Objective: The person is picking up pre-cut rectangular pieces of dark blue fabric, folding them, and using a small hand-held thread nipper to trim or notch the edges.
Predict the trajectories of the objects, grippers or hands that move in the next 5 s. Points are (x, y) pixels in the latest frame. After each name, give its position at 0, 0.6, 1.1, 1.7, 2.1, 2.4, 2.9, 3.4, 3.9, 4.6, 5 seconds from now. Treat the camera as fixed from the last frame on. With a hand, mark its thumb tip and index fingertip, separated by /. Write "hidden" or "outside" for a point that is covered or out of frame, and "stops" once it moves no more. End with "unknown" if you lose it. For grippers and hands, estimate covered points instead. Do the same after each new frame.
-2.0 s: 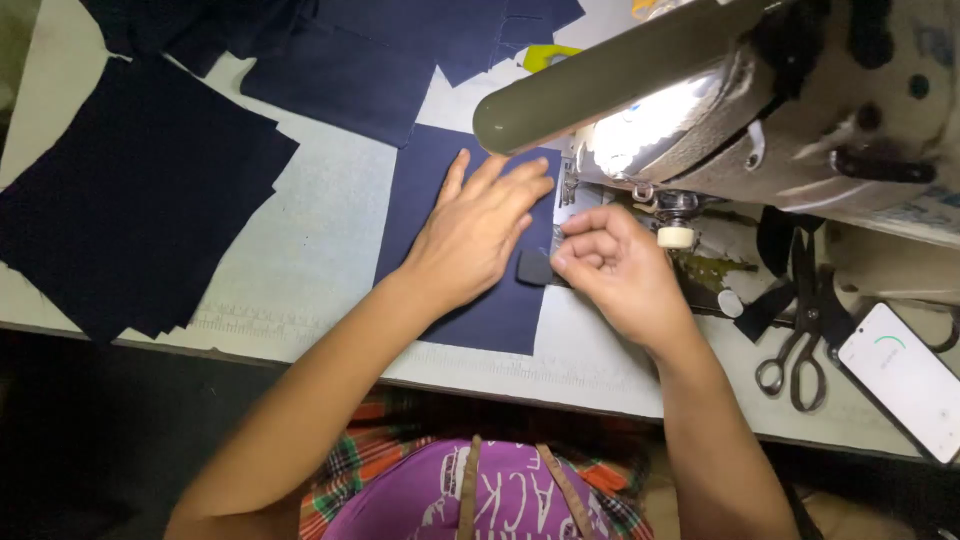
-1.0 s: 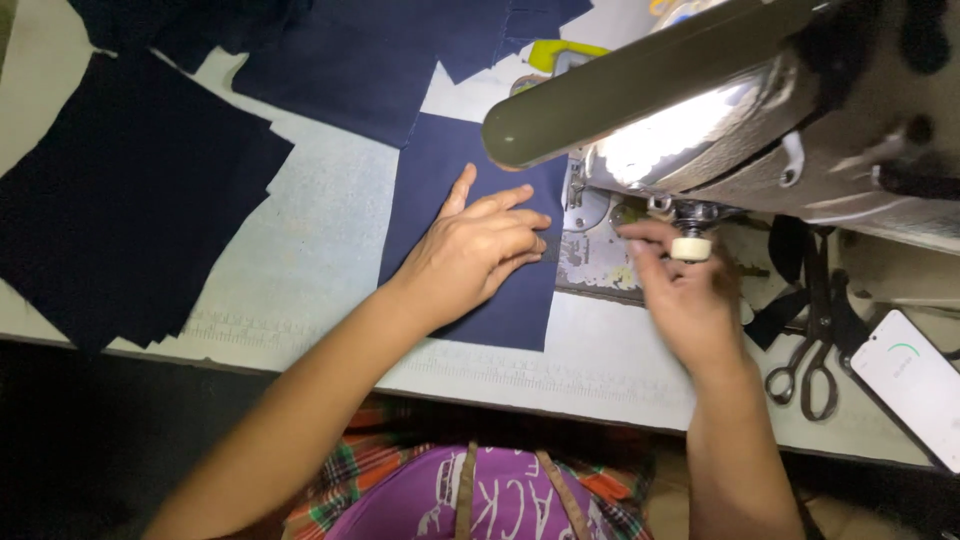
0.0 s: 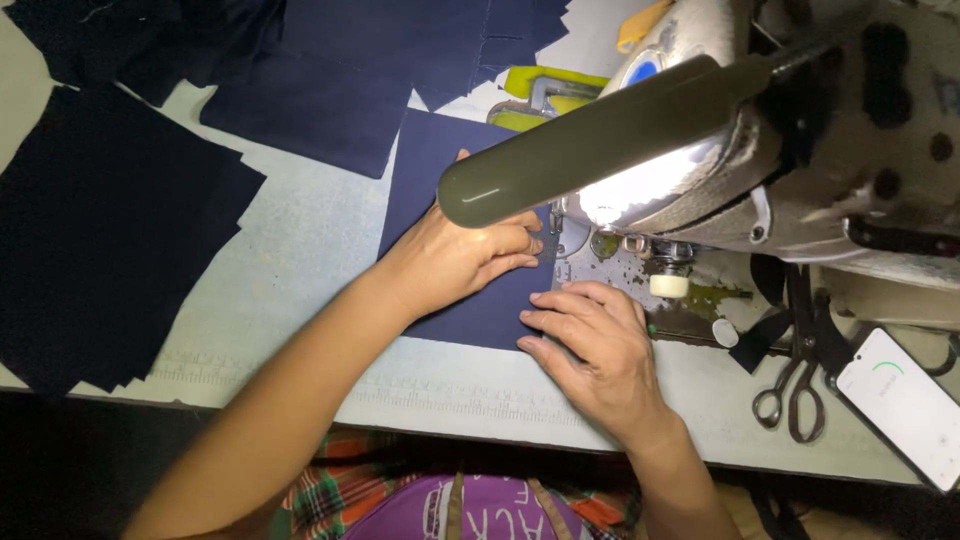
dark blue fabric rectangle: (470, 233) (472, 204) (473, 186) (469, 170) (470, 160) (452, 186) (414, 254) (441, 334) (429, 321) (440, 329) (446, 326)
small black ribbon tab: hidden hidden hidden hidden hidden (511, 188) (491, 248) (506, 353) (512, 333) (514, 339) (508, 339)
metal scissors: (799, 357) (799, 357) (799, 357) (775, 394) (800, 386) (825, 377) (599, 301) (670, 329) (674, 338) stops
white tailor's chalk: (725, 333) (725, 333) (725, 333) (725, 333) (725, 333) (725, 333) (725, 333) (725, 333) (725, 333) (687, 329) (523, 342)
left hand: (541, 257)/(525, 256) (528, 219)/(550, 184) (554, 147)/(542, 106) (533, 147)/(542, 111) (505, 161)/(506, 150) (466, 181)/(479, 174) (449, 270)/(465, 209) (447, 348)/(479, 312) (493, 381)/(526, 357) (479, 384)/(510, 356) (493, 385)/(509, 358)
right hand: (523, 337)/(522, 315) (524, 327)/(526, 302) (770, 373)/(768, 363) (791, 318)/(814, 306) (790, 313)/(811, 299) (803, 345)/(806, 317) (537, 276)/(562, 272) (639, 297)/(644, 295) (742, 380)/(743, 358) (687, 340)/(697, 324) (533, 345)/(527, 341)

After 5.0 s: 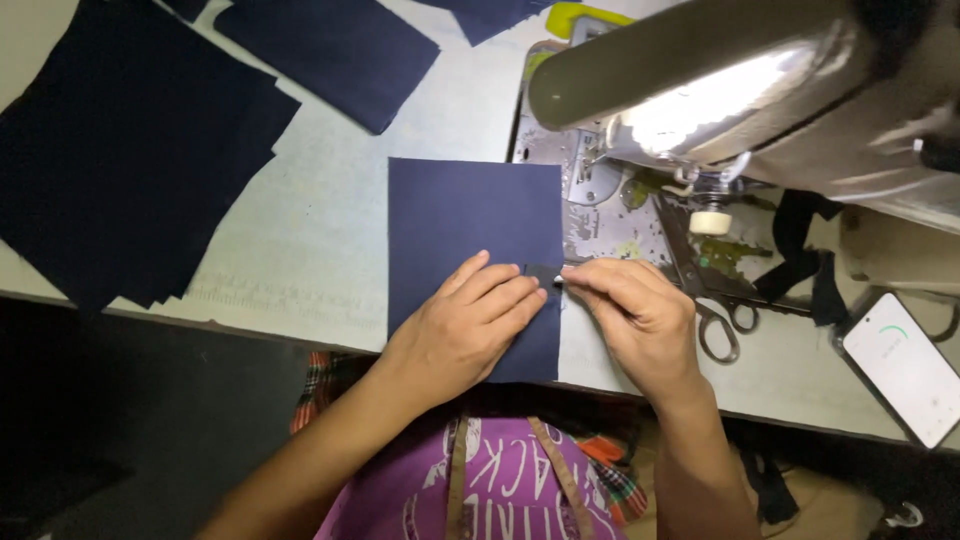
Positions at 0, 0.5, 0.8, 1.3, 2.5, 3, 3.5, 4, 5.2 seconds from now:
dark blue fabric rectangle: (333, 57) (333, 57) (333, 57) (333, 57) (342, 120) (478, 270) stops
white tailor's chalk: (559, 279) (551, 276) (568, 276) hidden (757, 246) stops
left hand: (525, 320)/(542, 296) (527, 319)/(541, 300) (530, 322)/(544, 303) (411, 264)/(436, 248) (325, 85)/outside (383, 248)/(380, 190) (409, 203)/(417, 183) (462, 192)/(450, 182) (420, 221)/(382, 190)
right hand: (569, 282)/(565, 276) (570, 286)/(554, 281) (579, 294)/(559, 287) (757, 276)/(758, 253) (542, 312)/(536, 290) (637, 304)/(575, 285) (550, 353)/(577, 289) (537, 366)/(535, 323) (530, 356)/(520, 332)

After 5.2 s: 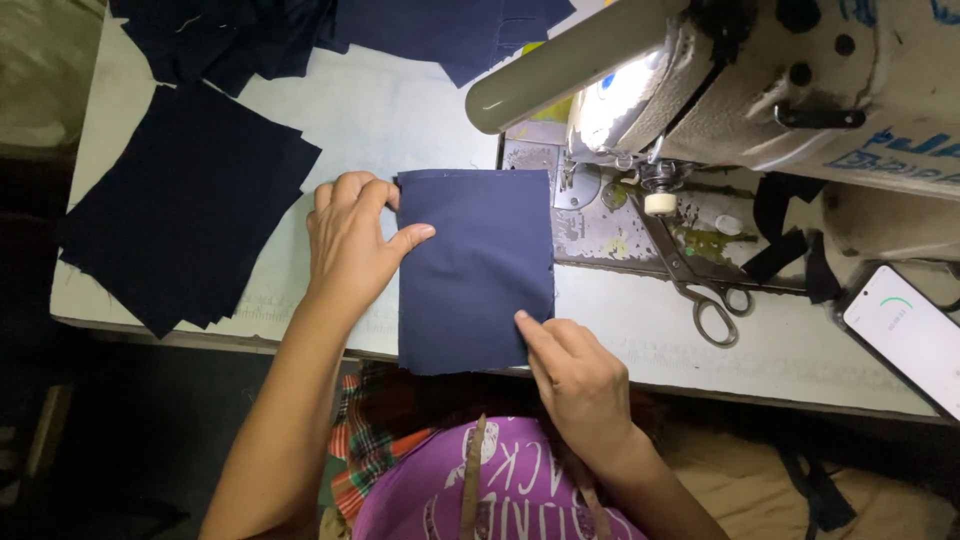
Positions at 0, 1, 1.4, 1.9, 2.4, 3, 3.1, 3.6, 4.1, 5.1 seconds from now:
dark blue fabric rectangle: (475, 270) (478, 272) (472, 271) (471, 274) (469, 270) (465, 252) (461, 253) (461, 253) (461, 252) (468, 287)
white tailor's chalk: (727, 225) (727, 225) (727, 225) (727, 225) (727, 225) (734, 220) (716, 219) (564, 275) (539, 261) (577, 303)
left hand: (429, 232)/(395, 209) (419, 212)/(404, 218) (417, 218)/(369, 157) (517, 307)/(532, 270) (538, 298)/(530, 279) (531, 301)/(515, 286) (538, 305)/(511, 292) (517, 291)/(517, 291) (529, 296)/(514, 283) (451, 214)/(439, 203)
right hand: (532, 338)/(520, 315) (550, 350)/(541, 320) (611, 303)/(605, 283) (596, 312)/(583, 292) (766, 284)/(760, 265) (735, 222)/(745, 211) (722, 233)/(727, 226) (568, 285)/(561, 271) (541, 265)/(533, 251) (586, 304)/(582, 293)

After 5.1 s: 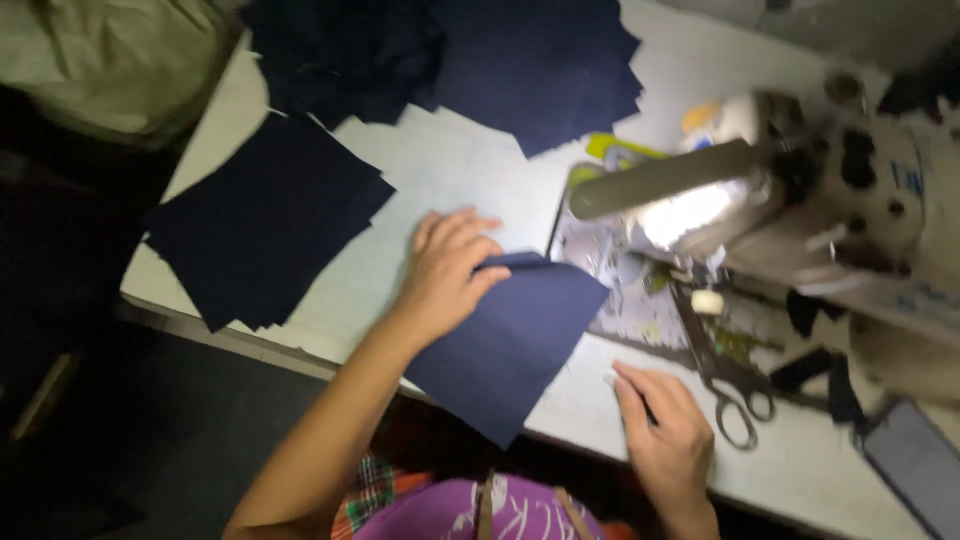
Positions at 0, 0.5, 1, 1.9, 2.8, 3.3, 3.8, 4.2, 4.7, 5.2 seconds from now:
dark blue fabric rectangle: (507, 342) (518, 130) (501, 90) stops
white tailor's chalk: (614, 378) (606, 376) (767, 347) stops
dark blue fabric rectangle: (270, 218) (270, 218) (270, 218) (273, 225) (292, 247) (507, 315) (529, 356) (549, 348) (551, 381) (549, 366)
left hand: (505, 272)/(495, 260) (508, 76)/(506, 39) (294, 175)/(313, 180) (304, 233)/(308, 232) (320, 235)/(338, 197) (423, 274)/(457, 279) (470, 419)/(484, 412) (501, 316)/(500, 272) (489, 406)/(505, 392) (507, 340)/(489, 300)
right hand: (620, 380)/(617, 369) (617, 383)/(611, 364) (775, 344)/(786, 350) (714, 401)/(726, 373) (705, 411)/(695, 399) (514, 463)/(521, 420) (557, 440)/(554, 427) (622, 337)/(624, 324) (603, 437)/(600, 422) (614, 382)/(636, 382)

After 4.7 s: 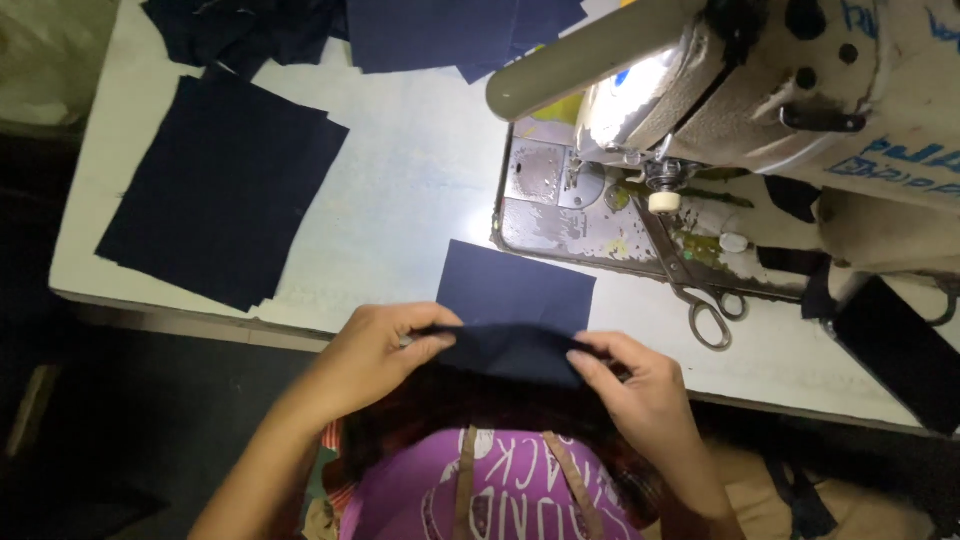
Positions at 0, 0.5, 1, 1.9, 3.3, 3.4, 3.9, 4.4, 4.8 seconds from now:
metal scissors: (682, 280) (682, 280) (682, 280) (586, 304) (725, 329) stops
dark blue fabric rectangle: (516, 312) (515, 301) (510, 302) (483, 244) (470, 241) (462, 247) (391, 99) stops
dark blue fabric rectangle: (225, 192) (225, 192) (225, 192) (225, 192) (225, 192) (225, 192) (181, 193) (167, 191) (496, 253)
left hand: (451, 344)/(468, 329) (468, 278)/(444, 240) (548, 373)/(581, 350) (529, 298)/(531, 293) (371, 224)/(374, 201) (299, 224)/(292, 199) (275, 195)/(250, 174) (71, 150)/(55, 134) (488, 327)/(506, 321)
right hand: (575, 360)/(571, 346) (583, 305)/(605, 302) (622, 279)/(633, 273) (536, 308)/(549, 308) (472, 251)/(471, 189) (459, 245)/(444, 199) (373, 113)/(384, 43) (580, 310)/(577, 268) (573, 325)/(566, 297)

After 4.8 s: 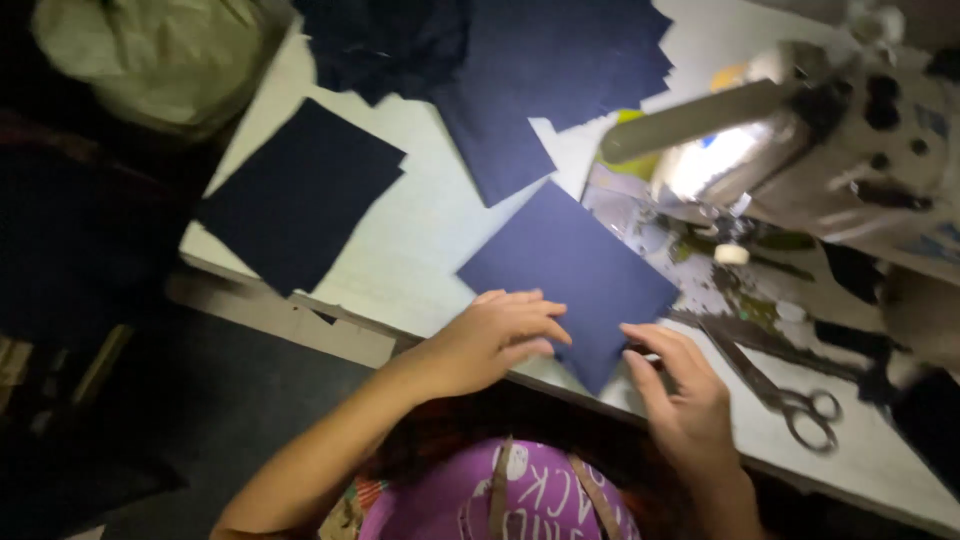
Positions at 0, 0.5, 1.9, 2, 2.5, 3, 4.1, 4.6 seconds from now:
dark blue fabric rectangle: (567, 282) (602, 289) (580, 294) (576, 295) (570, 295) (570, 295) (564, 232) (571, 255)
small black ribbon tab: (847, 339) (847, 339) (931, 326) (886, 348) (645, 327) (641, 324) (658, 342) (627, 265)
left hand: (551, 346)/(566, 346) (558, 306)/(597, 301) (609, 329)/(631, 274) (603, 330)/(626, 276) (633, 335)/(643, 312) (629, 323)/(631, 303) (606, 229)/(622, 201) (621, 241)/(637, 231)
right hand: (632, 358)/(628, 331) (549, 388)/(563, 348) (945, 339)/(948, 328) (899, 364)/(912, 342) (659, 343)/(653, 326) (645, 336)/(655, 334) (675, 341)/(677, 331) (644, 268)/(648, 246)

